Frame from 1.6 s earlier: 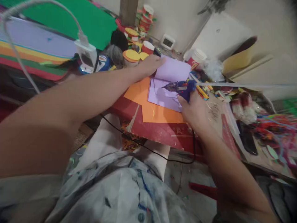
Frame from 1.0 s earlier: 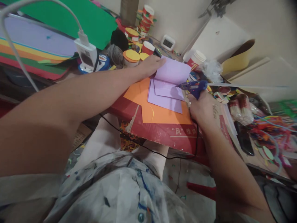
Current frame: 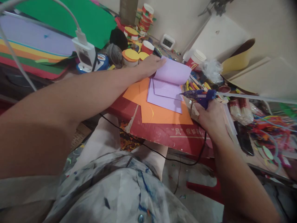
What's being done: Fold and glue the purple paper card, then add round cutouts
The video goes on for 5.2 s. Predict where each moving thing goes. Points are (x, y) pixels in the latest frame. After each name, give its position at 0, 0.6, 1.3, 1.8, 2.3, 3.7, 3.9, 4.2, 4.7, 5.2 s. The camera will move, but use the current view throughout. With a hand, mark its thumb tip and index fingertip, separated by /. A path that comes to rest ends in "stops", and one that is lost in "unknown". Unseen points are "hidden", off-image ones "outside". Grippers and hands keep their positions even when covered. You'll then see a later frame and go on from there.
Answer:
blue hot glue gun: (202, 97) (197, 96) (198, 93) (190, 88) (180, 90) (179, 85) (189, 85) (177, 87) (196, 91) (196, 88)
right hand: (194, 102)/(196, 99) (191, 104)/(193, 100) (188, 99)/(191, 96) (184, 95)/(188, 93) (177, 98)/(181, 90) (178, 94)/(181, 87) (180, 93)/(184, 87) (174, 95)/(176, 87) (188, 95)/(191, 94) (191, 96)/(193, 94)

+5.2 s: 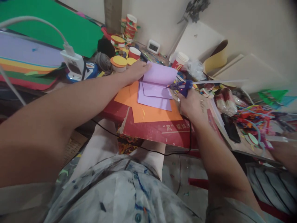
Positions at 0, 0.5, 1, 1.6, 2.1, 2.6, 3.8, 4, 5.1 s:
blue hot glue gun: (183, 87) (192, 98) (202, 110) stops
folded purple paper card: (158, 79) (159, 80) (156, 82) (153, 84) (154, 86) (150, 83) (153, 84) (153, 84) (155, 90)

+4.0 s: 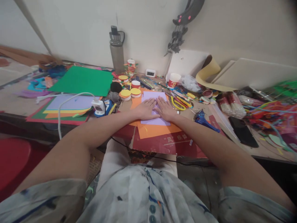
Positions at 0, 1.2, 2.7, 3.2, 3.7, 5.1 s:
folded purple paper card: (155, 103) (157, 108) (155, 103) (174, 89) (159, 99) (156, 103)
left hand: (160, 117)/(156, 101) (161, 116)/(157, 102) (154, 93)/(156, 97) (152, 93)/(150, 88) (157, 98)/(157, 100) (153, 107)/(153, 108)
right hand: (154, 108)/(156, 99) (171, 121)/(171, 112) (162, 111)/(161, 115) (192, 86)/(189, 87) unknown

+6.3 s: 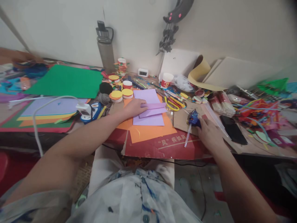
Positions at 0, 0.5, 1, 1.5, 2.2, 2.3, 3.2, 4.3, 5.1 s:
blue hot glue gun: (194, 119) (197, 118) (213, 104) (190, 105) (169, 106) (170, 106) (171, 108) (162, 112) (154, 116)
right hand: (198, 126)/(199, 118) (201, 123)/(201, 115) (201, 107)/(202, 104) unknown

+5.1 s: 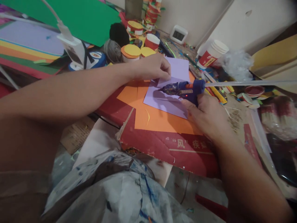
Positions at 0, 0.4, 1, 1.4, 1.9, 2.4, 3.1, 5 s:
blue hot glue gun: (194, 91) (187, 90) (190, 95) (205, 91) (206, 94) (211, 93) (217, 93) (229, 97)
left hand: (168, 82)/(167, 83) (167, 82)/(168, 84) (167, 83)/(167, 84) (166, 83)/(167, 84) (167, 82)/(166, 83) (171, 89)/(171, 89) (170, 82)/(171, 82) (169, 87)/(168, 86)

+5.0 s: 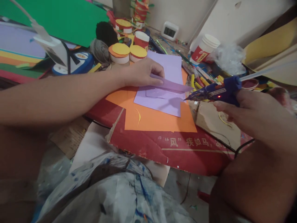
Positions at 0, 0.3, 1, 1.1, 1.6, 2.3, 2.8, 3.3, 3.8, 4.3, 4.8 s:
blue hot glue gun: (220, 92) (210, 91) (213, 92) (216, 92) (203, 91) (175, 91) (175, 88) (178, 89) (180, 91) (201, 91) (205, 90)
folded purple paper card: (168, 79) (168, 78) (167, 78) (167, 78) (167, 79) (166, 74) (166, 72) (165, 74) (165, 75) (166, 78) (166, 77)
right hand: (215, 105)/(233, 109) (205, 103)/(219, 109) (206, 104)/(221, 109) (209, 105)/(226, 108) (198, 103)/(211, 110) (170, 99)/(173, 102) (172, 99)/(175, 101) (173, 100)/(174, 100) (175, 103)/(181, 107) (197, 103)/(209, 109) (201, 102)/(213, 107)

